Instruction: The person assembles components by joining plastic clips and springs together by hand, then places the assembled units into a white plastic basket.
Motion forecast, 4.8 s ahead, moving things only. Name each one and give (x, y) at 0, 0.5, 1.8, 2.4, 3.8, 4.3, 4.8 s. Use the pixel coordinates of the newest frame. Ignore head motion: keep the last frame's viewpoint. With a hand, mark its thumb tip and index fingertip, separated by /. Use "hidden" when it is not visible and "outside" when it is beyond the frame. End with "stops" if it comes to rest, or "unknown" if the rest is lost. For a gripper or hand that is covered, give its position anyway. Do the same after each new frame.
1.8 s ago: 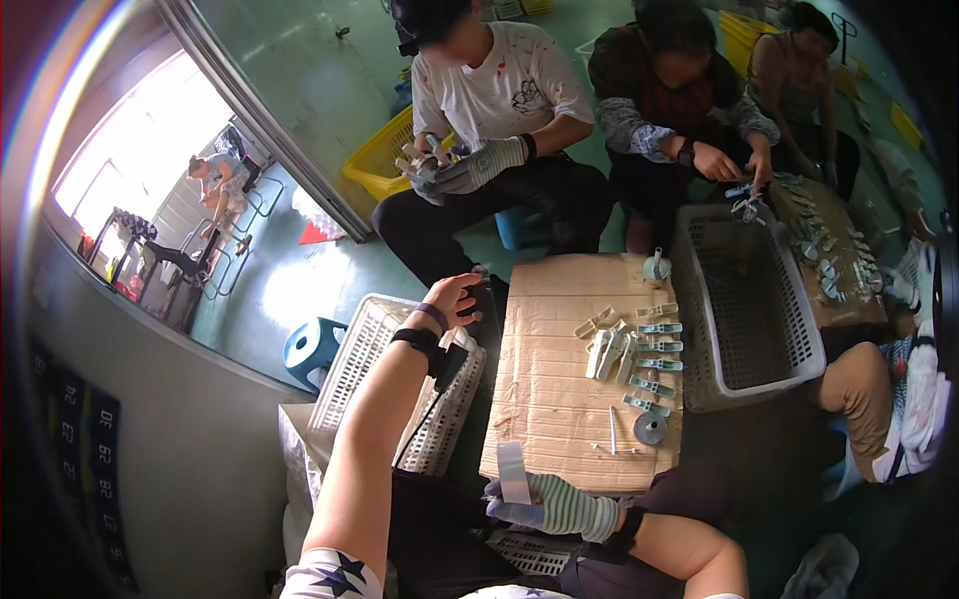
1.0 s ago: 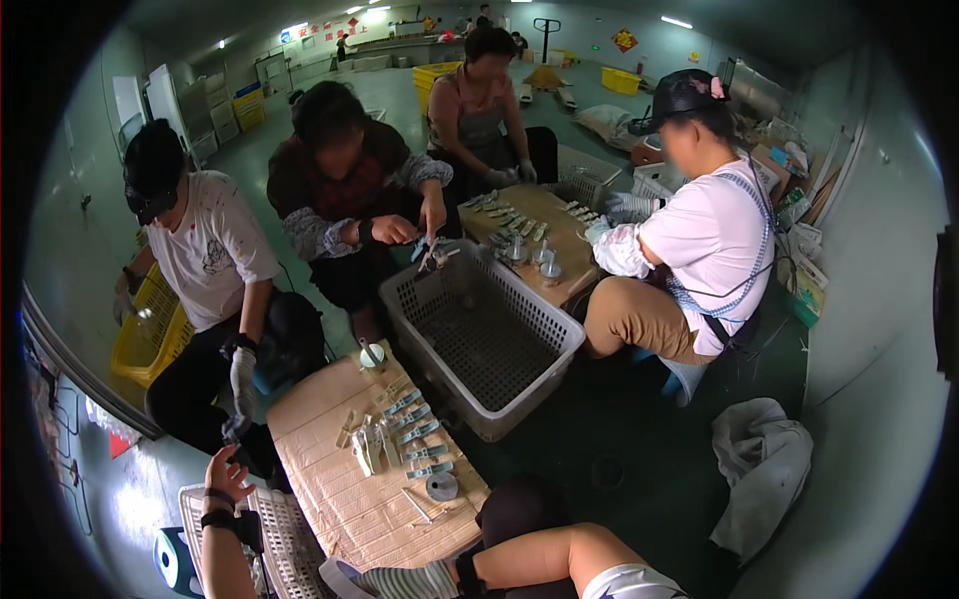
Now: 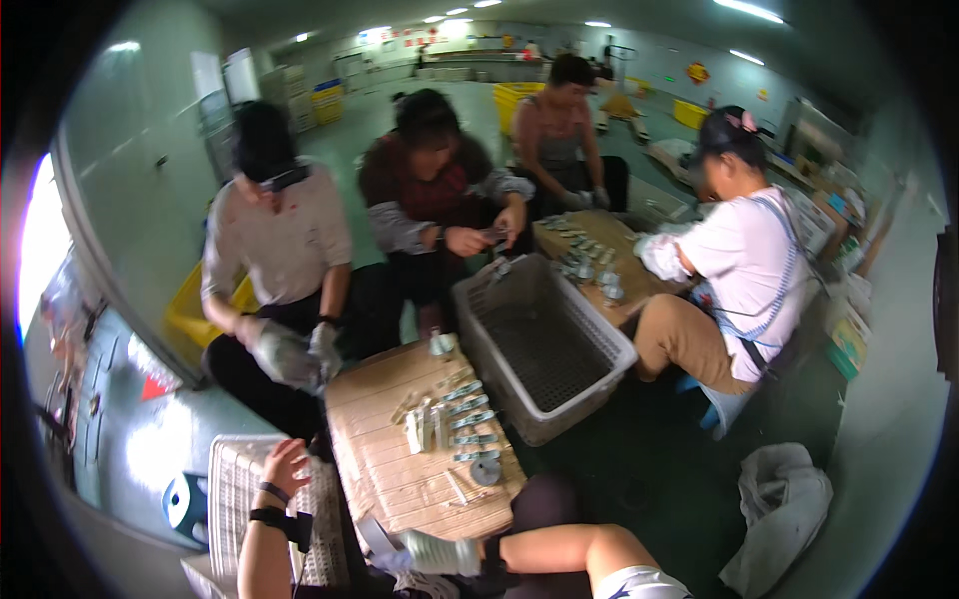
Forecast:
roll of white tape: (375, 539) outside outside outside (451, 587) stops
small white plastic stick: hidden hidden hidden hidden (357, 495) (358, 493) (378, 487)
left hand: (294, 446)/(293, 441) (372, 566)/(367, 553) (380, 570)/(370, 554) (413, 584)/(414, 579) (446, 581)/(446, 567) stops
right hand: (383, 567)/(380, 562) outside outside (407, 499)/(409, 464) (380, 461)/(383, 465) (381, 463)/(384, 469) (398, 462)/(403, 468)

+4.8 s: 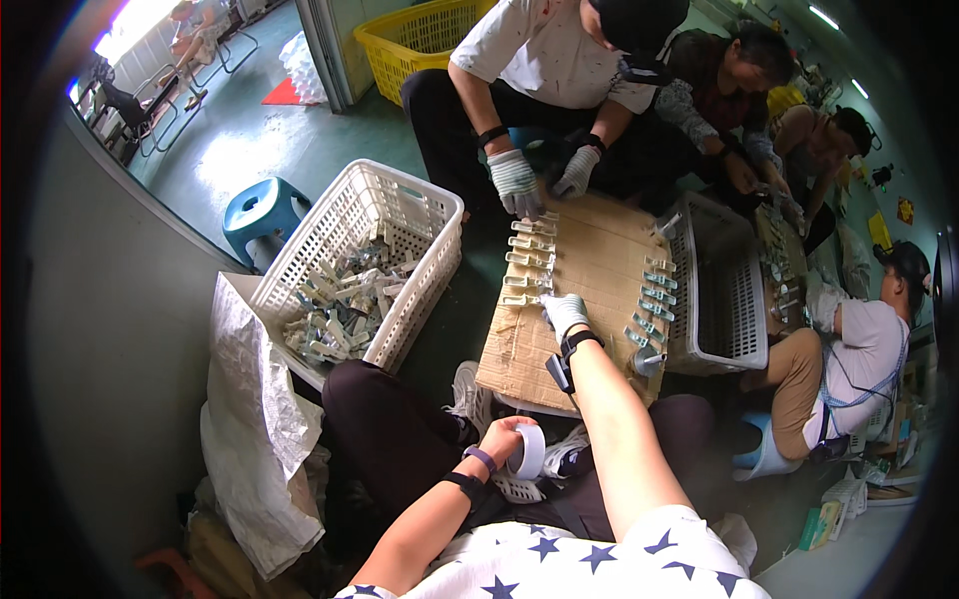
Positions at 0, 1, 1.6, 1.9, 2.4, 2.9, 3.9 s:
roll of white tape: (527, 451) (513, 449) (512, 437) (510, 437) (508, 437) (517, 439) (516, 442)
left hand: (525, 440)/(537, 427) (519, 429)/(524, 424) (518, 428)/(526, 419) (512, 431)/(519, 418) (508, 435)/(514, 416) (515, 438)/(521, 408) (513, 431)/(523, 415)
right hand: (546, 299)/(547, 308) (532, 437)/(525, 436) (514, 457)/(503, 454) (512, 453)/(499, 455) (515, 447)/(500, 451) (523, 446)/(508, 451) (522, 444)/(508, 447)

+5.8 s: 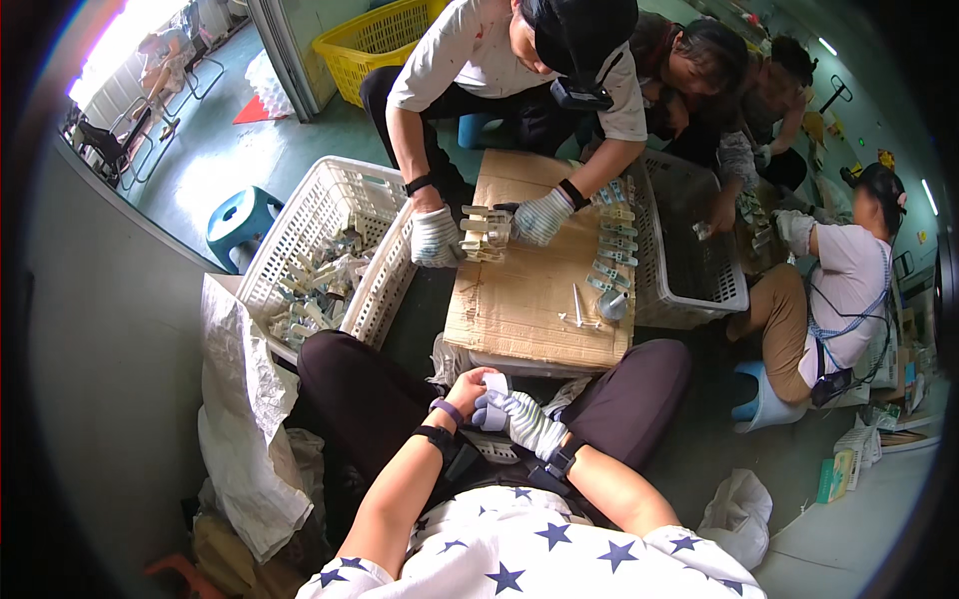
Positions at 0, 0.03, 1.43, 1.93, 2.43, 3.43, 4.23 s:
roll of white tape: (494, 400) (494, 400) (495, 398) (492, 396) (480, 409) (476, 360) (481, 365)
left hand: (501, 391)/(502, 376) (501, 391)/(502, 376) (501, 389)/(503, 374) (496, 392)/(501, 377) (487, 389)/(489, 388) (490, 356)/(484, 339) (493, 358)/(489, 340)
right hand: (495, 396)/(483, 404) (495, 396)/(483, 404) (496, 394)/(484, 402) (492, 397)/(481, 401) (738, 360)/(740, 350) (582, 447)/(583, 436) (600, 234)/(602, 230)

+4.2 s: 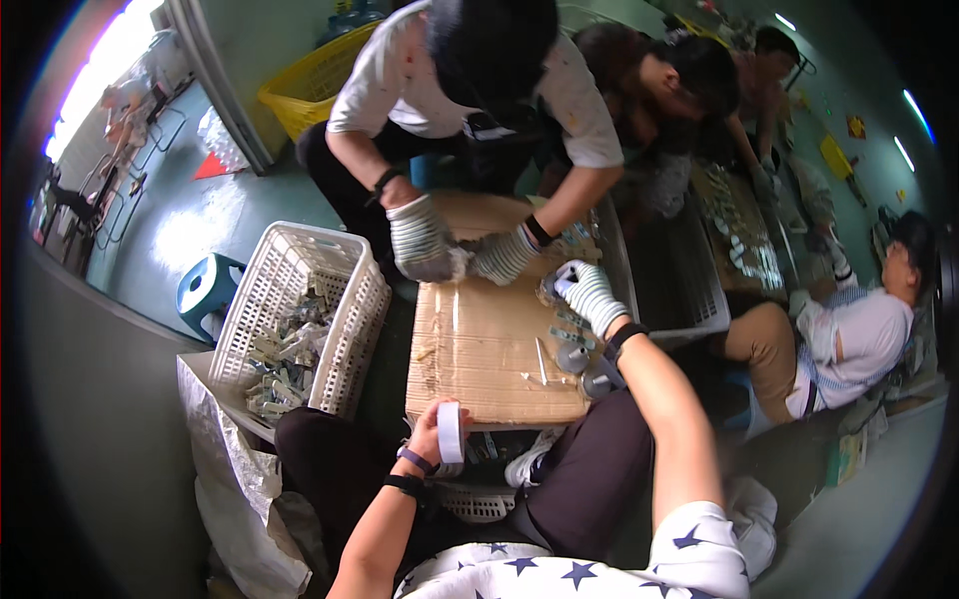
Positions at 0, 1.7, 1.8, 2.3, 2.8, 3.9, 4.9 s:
roll of white tape: (450, 431) (449, 460) (452, 453) (456, 463) (457, 466) (458, 477) (468, 457)
left hand: (460, 423)/(455, 405) (441, 450)/(456, 430) (448, 450)/(457, 432) (459, 449)/(465, 443) (462, 452)/(469, 445) (459, 460)/(467, 452) (472, 445)/(476, 437)
right hand: (561, 282)/(564, 276) (445, 463)/(436, 467) (441, 462)/(433, 469) (451, 453)/(438, 456) (455, 452)/(441, 462) (452, 458)/(439, 470) (469, 453)/(467, 452)

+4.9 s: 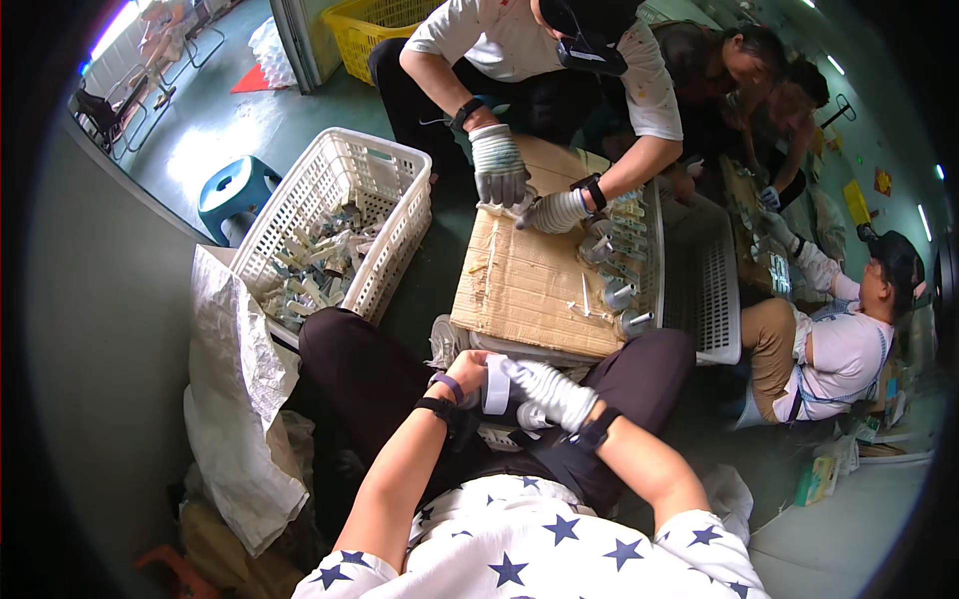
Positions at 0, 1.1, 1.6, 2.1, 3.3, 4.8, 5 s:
roll of white tape: (496, 383) (505, 392) (505, 390) (507, 420) (495, 346) (541, 320) (543, 305)
small white plastic stick: (574, 308) (523, 333) (495, 333) (488, 364) hidden hidden hidden
left hand: (503, 370)/(507, 363) (503, 380)/(513, 368) (501, 375)/(509, 365) (507, 401)/(513, 398) (487, 333)/(496, 314) (509, 191)/(470, 163) (517, 171)/(473, 152)
right hand: (511, 370)/(505, 372) (536, 336)/(536, 331) (505, 336)/(505, 327) (500, 371)/(492, 360) (506, 361)/(491, 363) (544, 356)/(526, 349) (540, 346)/(522, 337)

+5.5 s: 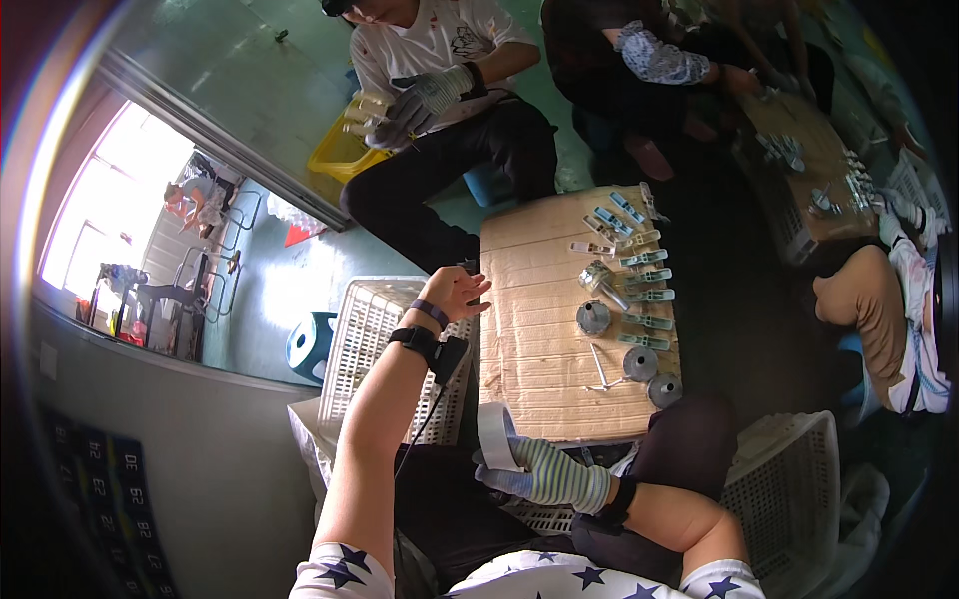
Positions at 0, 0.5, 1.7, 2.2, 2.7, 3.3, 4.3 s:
roll of white tape: (496, 436) (499, 432) (503, 429) (503, 430) (504, 418) (510, 495) (565, 486)
left hand: (474, 279)/(470, 277) (477, 281)/(472, 281) (479, 283)/(483, 280) (480, 283)/(480, 285) (469, 286)/(472, 289) (505, 482)/(518, 452) (567, 474)/(572, 465)
right hand: (490, 478)/(484, 464) (491, 478)/(486, 460) (497, 476)/(489, 456) (496, 476)/(490, 457) (495, 468)/(488, 454) (510, 482)/(502, 484) (620, 386)/(612, 363)

